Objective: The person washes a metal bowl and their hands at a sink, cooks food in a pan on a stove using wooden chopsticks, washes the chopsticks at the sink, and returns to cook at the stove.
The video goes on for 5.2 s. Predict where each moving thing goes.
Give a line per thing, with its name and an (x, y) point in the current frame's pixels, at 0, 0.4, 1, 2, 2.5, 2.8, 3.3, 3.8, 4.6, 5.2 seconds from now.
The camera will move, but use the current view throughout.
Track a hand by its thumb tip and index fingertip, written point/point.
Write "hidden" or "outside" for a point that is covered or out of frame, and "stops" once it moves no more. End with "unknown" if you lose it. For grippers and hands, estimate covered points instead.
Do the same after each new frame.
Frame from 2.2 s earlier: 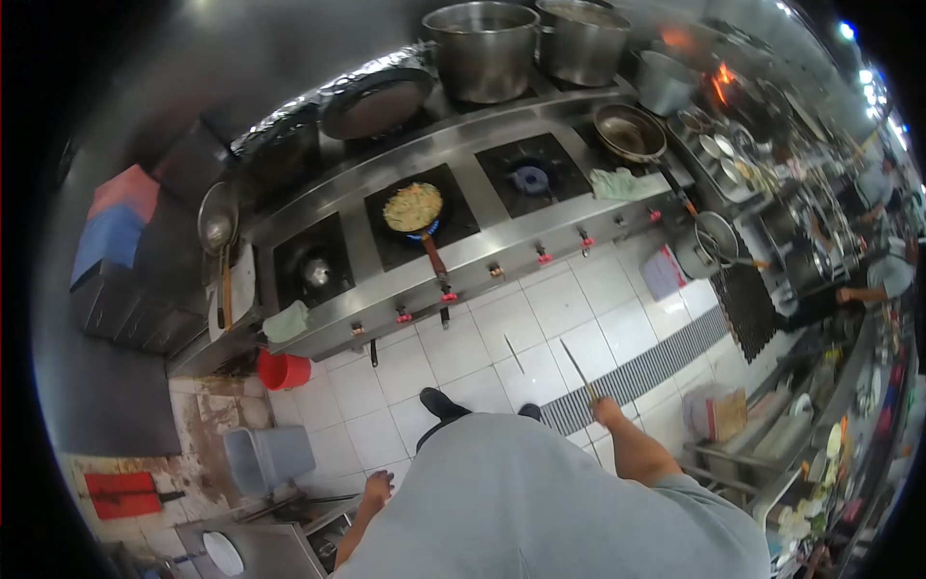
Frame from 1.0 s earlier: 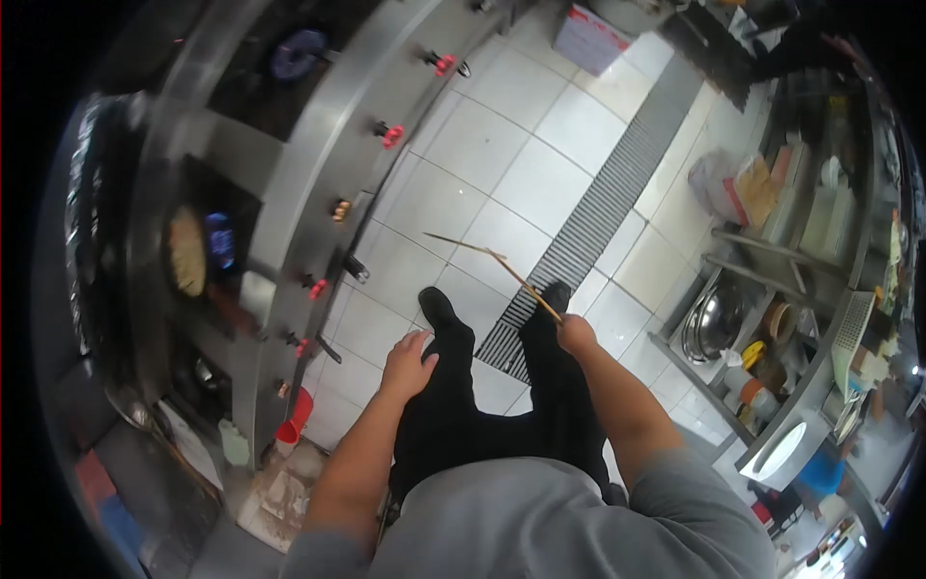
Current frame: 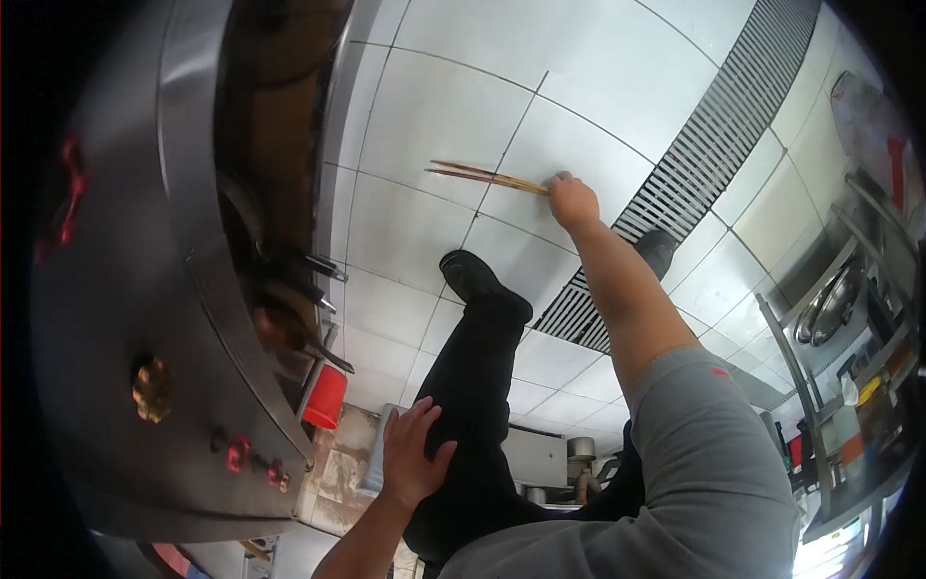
pair of long wooden chopsticks: (493, 178) (528, 204) (765, 289) (805, 572) outside (647, 578) (480, 530) (667, 209) (691, 412) (709, 313)
left hand: (453, 440)/(438, 408) (469, 442)/(453, 409) (471, 484)/(449, 445) (420, 511)/(412, 500) (366, 512)/(361, 502) (426, 504)/(422, 496) (478, 513)/(468, 500) (495, 528)/(488, 517) (474, 514)/(464, 501) (466, 545)/(459, 533)
right hand: (557, 192)/(556, 185) (578, 241)/(582, 233) (783, 368)/(779, 348) outside/(808, 564) (671, 572)/(698, 545) (695, 578)/(718, 548) (730, 523)/(769, 489) (769, 252)/(764, 241) (782, 449)/(774, 419) (784, 367)/(781, 336)

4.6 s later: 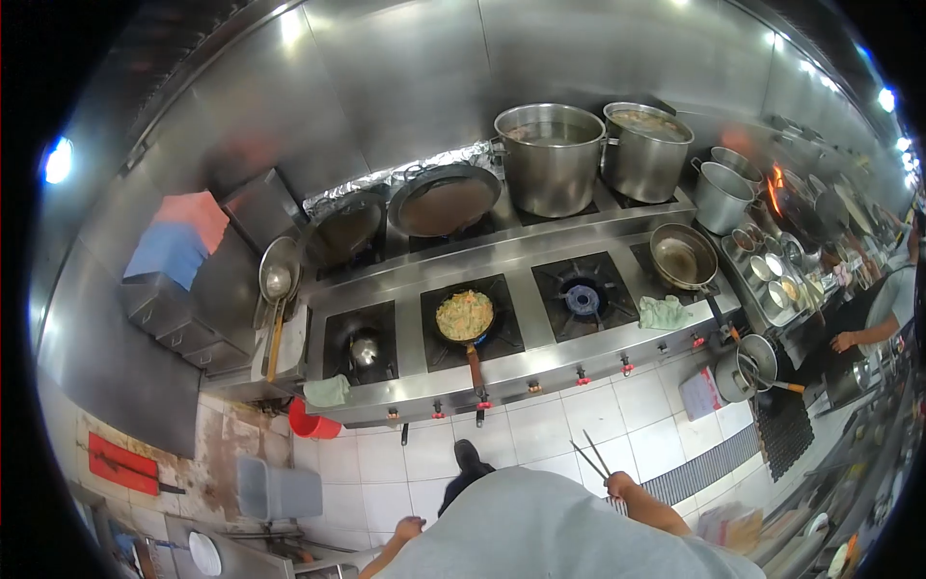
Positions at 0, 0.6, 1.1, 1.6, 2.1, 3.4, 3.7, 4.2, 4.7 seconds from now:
pair of long wooden chopsticks: (595, 459) (594, 481) (597, 474) (600, 480) (603, 484) (603, 509) (561, 507) (479, 495) outside
left hand: (430, 526)/(426, 520) (423, 526)/(424, 520) (426, 533)/(423, 529) (426, 530)/(427, 523) (429, 530)/(429, 524) (427, 524)/(428, 521) (429, 515)/(424, 512) outside outside
right hand: (606, 487)/(604, 487) (608, 507)/(609, 504) (613, 495)/(607, 496) (615, 504)/(615, 506) (616, 511)/(619, 512) (616, 532)/(619, 529) (605, 505)/(611, 505) (505, 512)/(508, 511) outside

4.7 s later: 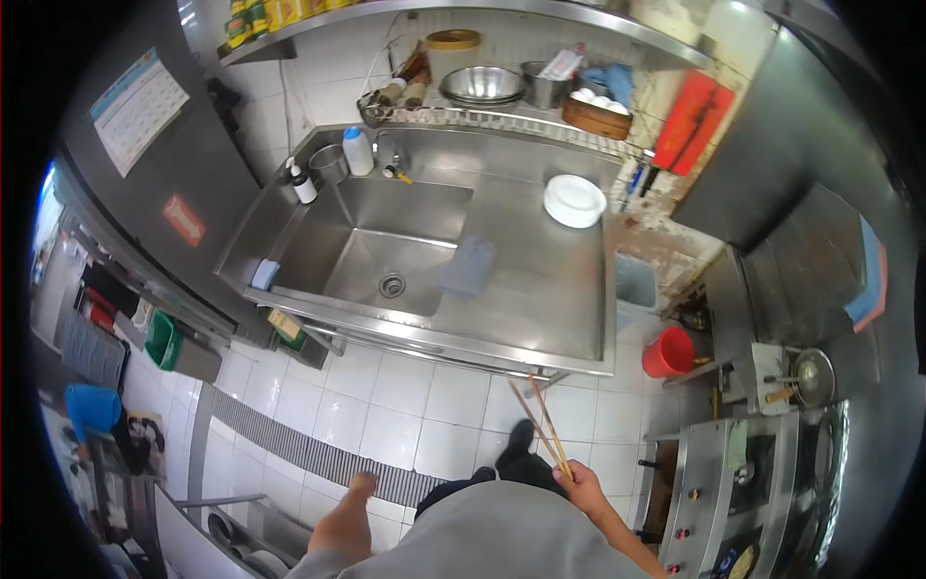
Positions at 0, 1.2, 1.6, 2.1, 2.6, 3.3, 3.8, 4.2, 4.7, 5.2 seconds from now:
pair of long wooden chopsticks: (546, 427) (451, 273) (440, 269) (391, 220) (377, 201) (418, 251) (410, 280) (428, 308) (573, 458) outside
left hand: (373, 480)/(376, 479) (361, 236)/(363, 239) (399, 172)/(399, 175) (346, 273)/(347, 271) (314, 270)/(315, 261) (334, 253)/(336, 242) (414, 176)/(401, 161) (402, 236)/(400, 222) (418, 281)/(419, 267) (542, 418)/(558, 411)
right hand: (556, 470)/(559, 471) (465, 304)/(465, 306) (441, 300)/(442, 298) (399, 237)/(398, 244) (386, 221)/(391, 216) (426, 260)/(433, 261) (425, 307)/(429, 294) (453, 358)/(457, 339) (533, 491)/(540, 492) outside

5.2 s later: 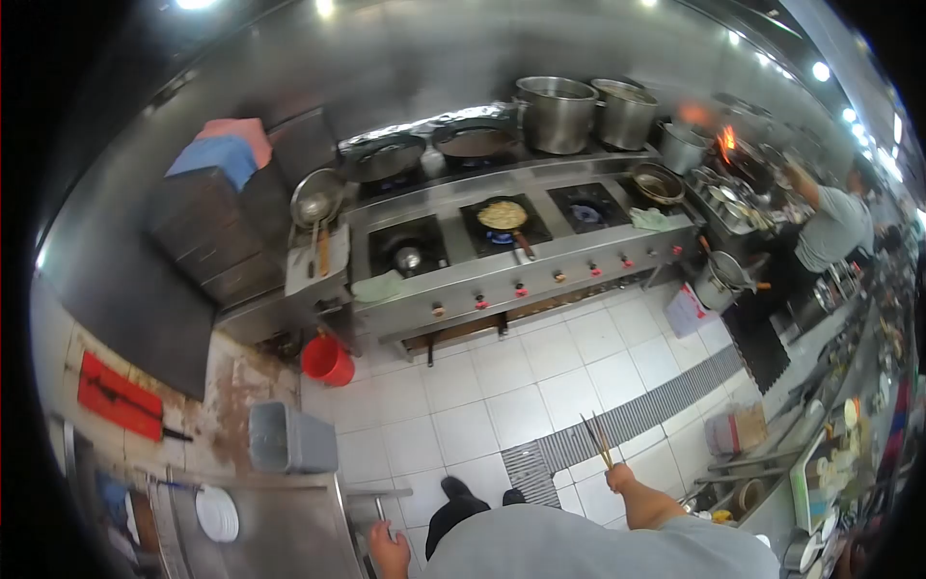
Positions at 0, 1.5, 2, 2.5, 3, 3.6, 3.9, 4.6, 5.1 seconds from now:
pair of long wooden chopsticks: (599, 441) (654, 394) (639, 289) (663, 373) (647, 350) (652, 346) (654, 334) (653, 325) (652, 335)
left hand: (396, 530)/(384, 519) (442, 370)/(438, 373) (497, 302)/(491, 305) (523, 268)/(511, 271) (524, 257)/(524, 262) (531, 257)/(534, 262) (530, 260)/(532, 267) (527, 254)/(527, 261) (522, 252)/(526, 263)
right hand: (605, 470)/(610, 476) (635, 423)/(637, 425) (643, 313)/(641, 317) (659, 389)/(659, 392) (647, 376)/(645, 378) (652, 370)/(651, 373) (655, 358)/(658, 361) (656, 350)/(659, 352) (655, 358)/(659, 358)

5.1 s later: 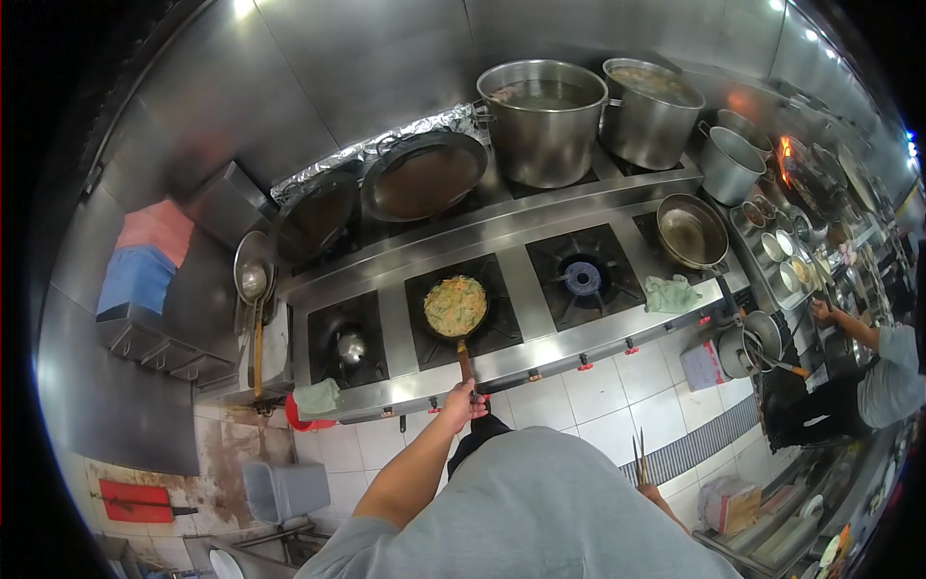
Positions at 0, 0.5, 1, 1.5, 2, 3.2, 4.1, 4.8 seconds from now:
pair of long wooden chopsticks: (639, 459) (636, 455) (633, 443) (631, 468) (630, 437) (632, 452) stops
left hand: (471, 376)/(478, 384) (432, 480)/(431, 474) (446, 450)/(444, 445) (438, 466)/(440, 464) (445, 460)/(442, 462) (443, 459)/(442, 461) (442, 456)/(440, 455) (437, 455)/(433, 459)
right hand: (634, 490)/(637, 492) (630, 491)/(633, 496) (626, 477)/(627, 480) (624, 500)/(627, 502) (624, 471)/(624, 477) (621, 487)/(623, 489) (616, 492)/(618, 494) (624, 481)/(623, 489)

